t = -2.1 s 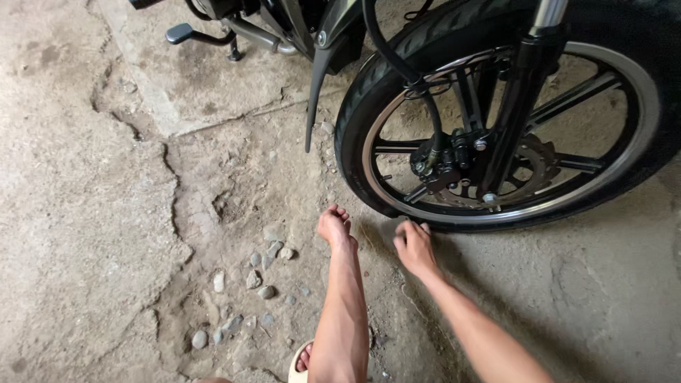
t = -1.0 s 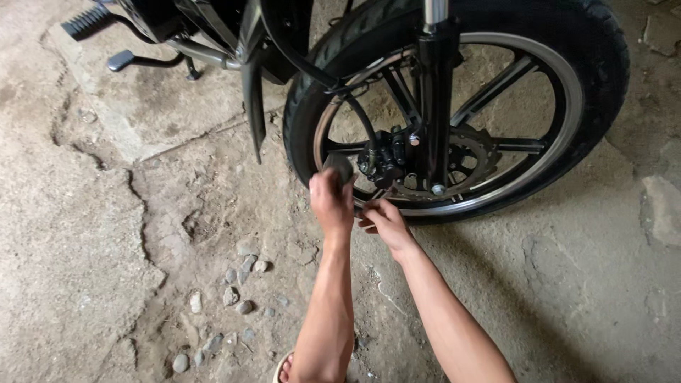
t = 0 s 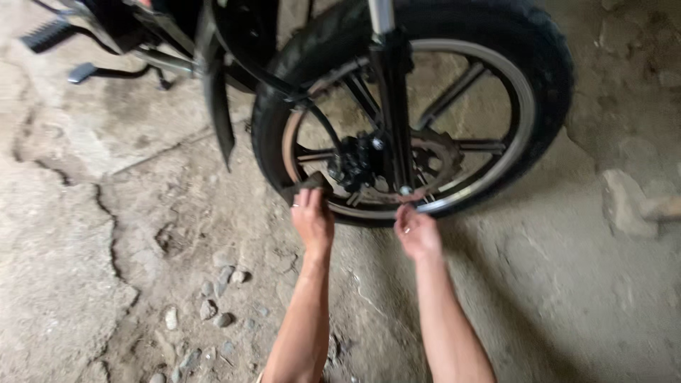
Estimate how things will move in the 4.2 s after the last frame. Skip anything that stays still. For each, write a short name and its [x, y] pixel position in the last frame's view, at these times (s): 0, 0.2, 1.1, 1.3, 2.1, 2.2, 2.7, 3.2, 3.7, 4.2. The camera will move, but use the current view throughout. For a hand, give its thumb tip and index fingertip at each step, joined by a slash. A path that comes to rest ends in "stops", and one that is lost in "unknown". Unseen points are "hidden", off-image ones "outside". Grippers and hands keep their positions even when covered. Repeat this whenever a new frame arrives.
dark grey-green sponge: [309, 187] [354, 196] [415, 189] [428, 183] [501, 151] [502, 162] [476, 185] [496, 130] [477, 132] [506, 122]
motorcycle front wheel: [413, 117] [413, 117] [422, 108] [432, 99] [406, 109] stops
left hand: [322, 196]/[320, 185] [363, 212]/[358, 203] [415, 183]/[411, 181] [447, 167]/[443, 165] [498, 175]/[496, 155] [493, 187]/[493, 166] [460, 205]/[463, 197] [426, 214]/[431, 215] [410, 215]/[416, 216] [388, 215]/[394, 219]
right hand: [409, 208]/[402, 203] [451, 200]/[442, 196] [509, 129]/[478, 122] [512, 88]/[476, 83] [510, 179]/[524, 160] [504, 186]/[521, 170] [470, 198]/[486, 191] [482, 142]/[501, 120] [470, 157]/[477, 128] [492, 163]/[505, 127]

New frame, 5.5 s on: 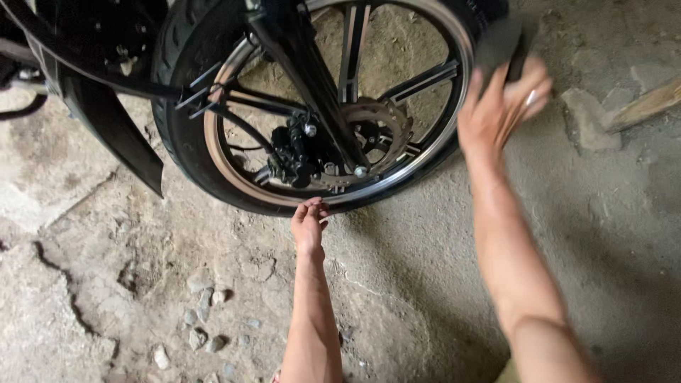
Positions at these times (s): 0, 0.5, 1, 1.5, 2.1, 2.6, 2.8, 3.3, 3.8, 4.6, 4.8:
dark grey-green sponge: [500, 48] [416, 175] [401, 176] [408, 186] [435, 165] [338, 222] [364, 196] [370, 199] [362, 201] [349, 211] [352, 202]
left hand: [315, 205]/[321, 200] [314, 203]/[320, 202] [319, 197]/[326, 194] [309, 199]/[314, 195] [321, 202]/[325, 193] [281, 209]/[283, 202] [261, 206]/[264, 200] [305, 190]/[309, 184] [342, 209]/[342, 202] [320, 234]/[330, 222] [321, 200]/[324, 195]
right hand: [474, 88]/[499, 68] [399, 201]/[412, 183] [395, 193]/[402, 171] [391, 203]/[399, 183] [438, 170]/[442, 167] [357, 212]/[357, 213] [361, 198]/[358, 192] [368, 197]/[367, 188] [349, 206]/[358, 194] [343, 227]/[346, 204] [356, 211]/[365, 197]

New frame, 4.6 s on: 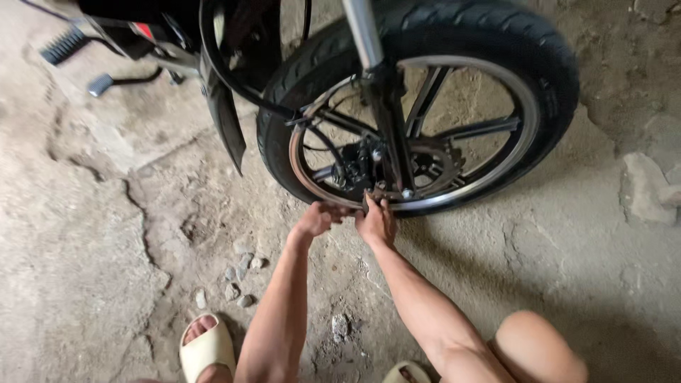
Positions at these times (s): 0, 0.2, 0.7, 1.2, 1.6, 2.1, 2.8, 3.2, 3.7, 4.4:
dark grey-green sponge: [369, 202] [373, 195] [373, 177] [424, 163] [415, 135] [388, 159] [409, 179] [395, 193] [344, 185] [315, 185]
left hand: [338, 218]/[350, 209] [343, 187]/[347, 183] [329, 172]/[332, 174] [325, 180]/[337, 161] [306, 188]/[320, 177] [305, 181]/[316, 177] [301, 198]/[311, 193] [275, 191]/[289, 193] [280, 196]/[295, 196] [276, 179]/[284, 177]
right hand: [361, 216]/[368, 195] [375, 204]/[386, 192] [363, 176]/[378, 167] [407, 176]/[408, 157] [401, 167]/[422, 140] [377, 174]/[397, 144] [392, 197]/[410, 174] [392, 201]/[397, 192] [334, 202]/[353, 190] [317, 210]/[322, 197]

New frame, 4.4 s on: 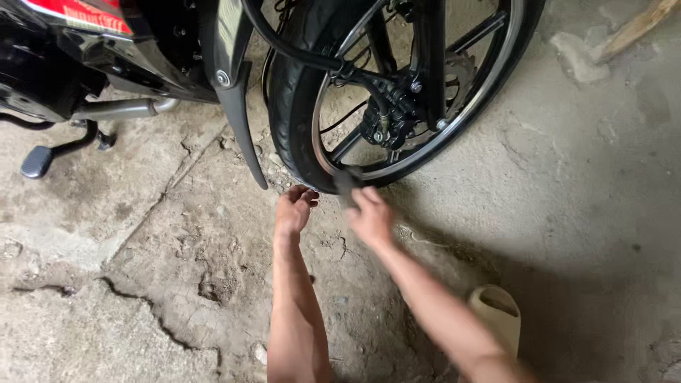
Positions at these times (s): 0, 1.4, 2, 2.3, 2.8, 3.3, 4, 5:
dark grey-green sponge: [347, 186] [301, 95] [332, 112] [346, 92] [327, 165] [348, 133] [366, 129] [375, 85]
left hand: [307, 197]/[312, 193] [297, 188]/[304, 182] [300, 182]/[309, 179] [299, 185]/[306, 172] [297, 178]/[305, 176] [301, 182]/[309, 183] [304, 181]/[309, 179] [284, 176]/[290, 171]
right hand: [360, 209]/[359, 194] [295, 142]/[306, 124] [315, 153]/[336, 125] [332, 109]/[359, 74] [312, 185]/[328, 157] [348, 150]/[354, 117] [381, 175]/[365, 143] [374, 138]/[382, 108]

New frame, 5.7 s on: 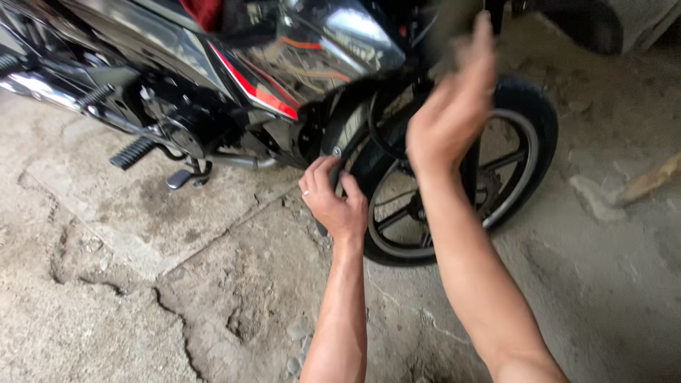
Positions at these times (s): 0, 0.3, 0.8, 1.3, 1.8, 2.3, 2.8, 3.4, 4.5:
dark grey-green sponge: [452, 32] [392, 73] [315, 125] [385, 86] [480, 34] [458, 20] [439, 8] outside [430, 138]
left hand: [342, 174]/[337, 160] [322, 173]/[321, 166] [296, 192]/[299, 188] [351, 191]/[356, 187] [360, 201]/[366, 197] [386, 204]/[392, 201] [391, 196]/[398, 193] [373, 186]/[380, 182] [370, 204]/[378, 200]
right hand: [446, 80]/[446, 68] [364, 86]/[359, 78] [352, 161]/[336, 145] [429, 59]/[454, 20] [502, 69]/[498, 29] [460, 55]/[479, 10] outside [447, 19]/outside [442, 154]/[446, 133]

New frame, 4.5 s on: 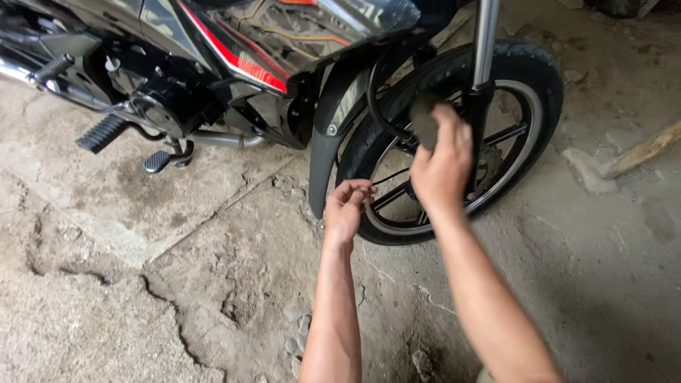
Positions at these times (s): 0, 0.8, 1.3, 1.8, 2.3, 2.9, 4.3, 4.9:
dark grey-green sponge: [426, 117] [449, 157] [454, 211] [358, 214] [268, 189] [275, 184] [288, 160] [266, 155]
left hand: [362, 188]/[370, 183] [378, 202]/[386, 197] [378, 220]/[387, 215] [319, 220]/[327, 227] [280, 205]/[286, 201] [224, 179]/[182, 156] [203, 161]/[208, 167] [214, 172]/[221, 174]
right hand: [438, 133]/[443, 111] [467, 181]/[457, 154] [454, 232]/[451, 209] [381, 229]/[366, 208] [283, 200]/[278, 177] [283, 172]/[276, 168] [286, 157]/[291, 146] [268, 176]/[274, 148]

